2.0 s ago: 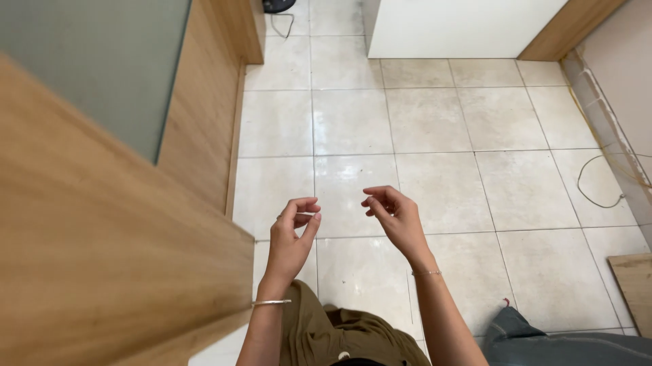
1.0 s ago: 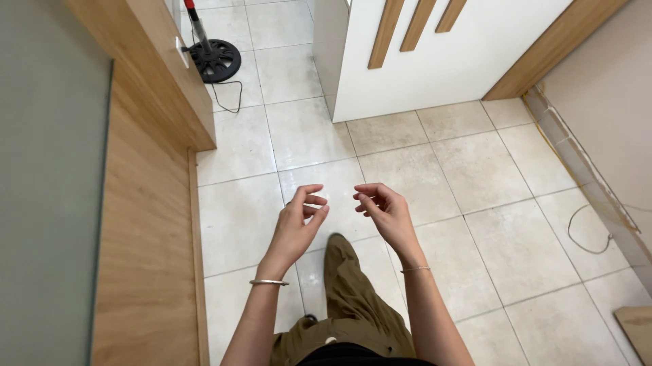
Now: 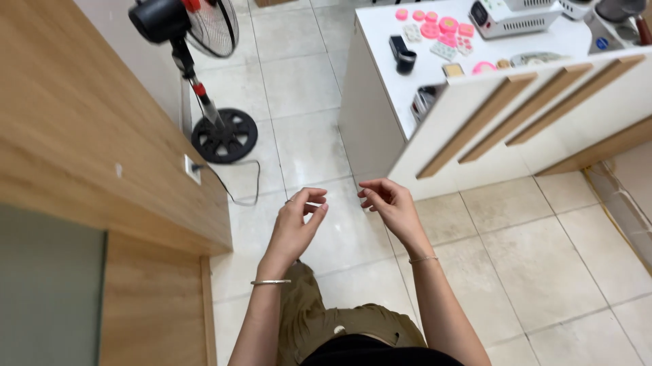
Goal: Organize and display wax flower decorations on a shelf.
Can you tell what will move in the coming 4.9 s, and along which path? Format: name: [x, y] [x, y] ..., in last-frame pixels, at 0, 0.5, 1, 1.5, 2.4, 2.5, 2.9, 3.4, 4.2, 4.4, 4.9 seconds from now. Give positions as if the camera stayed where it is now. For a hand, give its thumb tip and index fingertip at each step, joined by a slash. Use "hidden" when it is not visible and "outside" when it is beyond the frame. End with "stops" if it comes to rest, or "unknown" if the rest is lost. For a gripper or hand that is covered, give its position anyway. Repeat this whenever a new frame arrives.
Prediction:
left hand: [325, 205]/[323, 193] [288, 82]/[287, 71] outside outside outside outside outside outside outside outside outside
right hand: [367, 189]/[361, 186] [321, 86]/[318, 85] outside outside outside outside outside outside outside outside outside

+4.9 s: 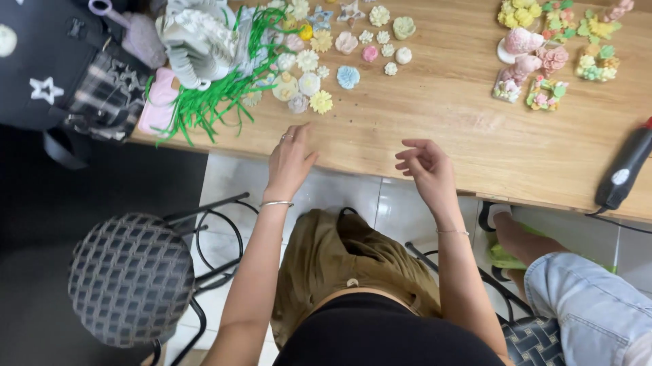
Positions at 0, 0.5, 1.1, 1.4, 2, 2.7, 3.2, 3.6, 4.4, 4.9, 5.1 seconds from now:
pale yellow wax daisy: [321, 102] [321, 102] [330, 91] [350, 12] outside outside outside outside [425, 5] [420, 10] [425, 7]
left hand: [317, 156]/[309, 125] [320, 122]/[328, 92] [334, 108]/[339, 85] [364, 35]/outside [409, 14]/outside [418, 9]/outside [417, 3]/outside outside [427, 22]/outside [423, 4]/outside [431, 24]/outside
right hand: [411, 155]/[405, 143] [399, 120]/[396, 111] [373, 99]/[371, 93] [392, 42]/[376, 36] [456, 7]/outside [466, 3]/outside [454, 10]/outside [446, 15]/outside [461, 12]/outside [454, 21]/outside [462, 24]/outside

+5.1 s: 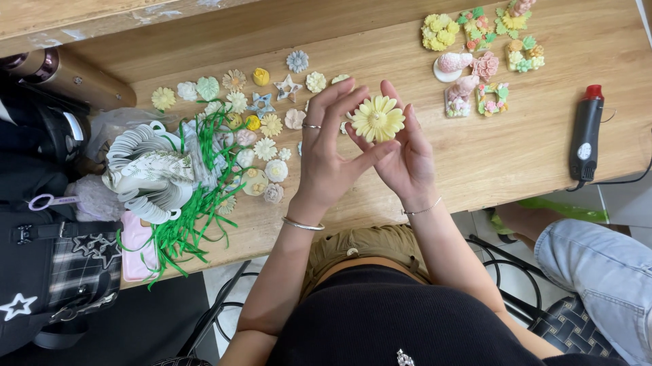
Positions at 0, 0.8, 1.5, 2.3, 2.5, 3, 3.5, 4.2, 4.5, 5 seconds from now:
pale yellow wax daisy: [378, 119] [361, 91] [362, 100] [393, 109] [401, 109] [391, 109] [372, 134] [367, 143] [365, 143] [350, 112]
left hand: [393, 141]/[362, 90] [348, 112]/[336, 88] [350, 116]/[342, 101] [383, 154]/[372, 108] [397, 152]/[379, 102] [404, 141]/[371, 85] [367, 160]/[346, 107] [364, 172]/[343, 110] [369, 167]/[350, 113] [367, 129]/[334, 94]
right hand: [414, 109]/[387, 83] [413, 106]/[390, 75] [427, 102]/[407, 67] [438, 95]/[405, 77] [439, 99]/[421, 80] [427, 102]/[405, 65] [421, 130]/[400, 107] [421, 141]/[414, 114] [418, 133]/[412, 109] [390, 102]/[356, 78]

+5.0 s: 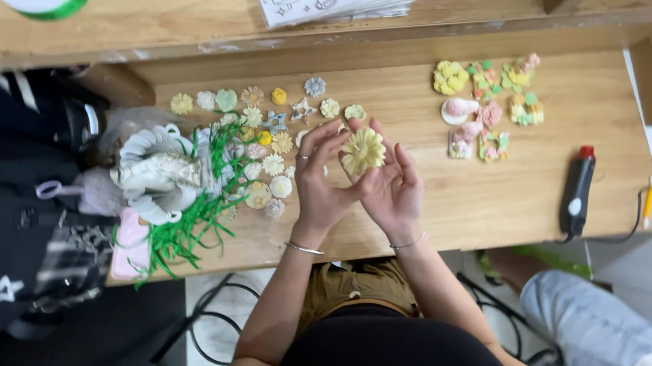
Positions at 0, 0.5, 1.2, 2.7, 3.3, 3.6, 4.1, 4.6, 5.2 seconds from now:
pale yellow wax daisy: [363, 151] [321, 159] [302, 289] outside outside outside outside outside outside
left hand: [377, 169]/[350, 133] [297, 172]/[330, 147] [347, 282]/[256, 310] outside outside outside outside outside outside
right hand: [400, 146]/[371, 120] [400, 150]/[363, 143] [325, 225]/[284, 248] outside outside outside outside outside outside

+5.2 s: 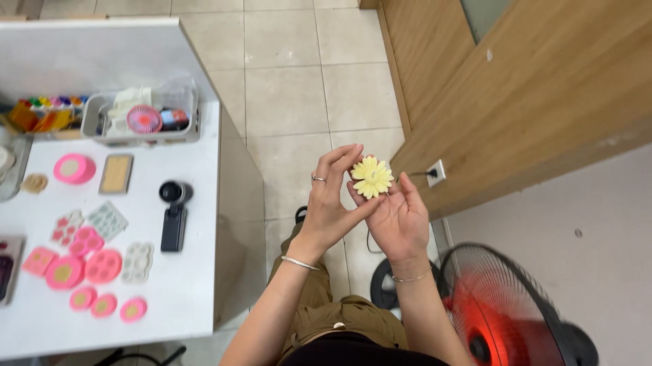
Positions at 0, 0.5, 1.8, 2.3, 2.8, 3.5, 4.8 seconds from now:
pale yellow wax daisy: [372, 177] outside outside outside outside outside outside
left hand: [380, 199]/[359, 146] [344, 1]/outside outside outside outside outside outside
right hand: [405, 175]/[372, 159] outside outside outside outside outside outside

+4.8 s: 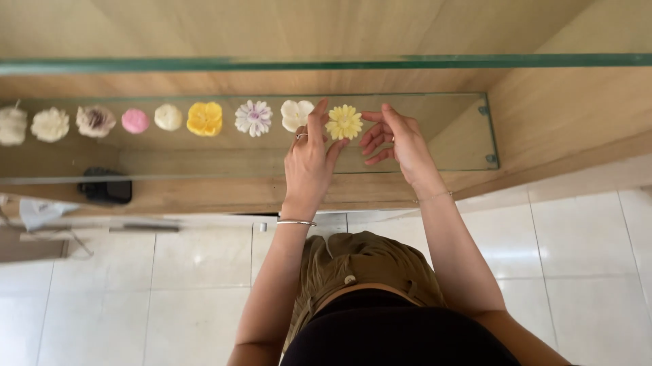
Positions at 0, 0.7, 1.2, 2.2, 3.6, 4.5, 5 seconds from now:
left hand: [346, 143]/[323, 103] [362, 168]/[356, 137] [472, 290]/[479, 269] outside outside outside outside
right hand: [388, 103]/[362, 117] [422, 159]/[410, 148] [513, 332]/[505, 314] outside outside outside outside

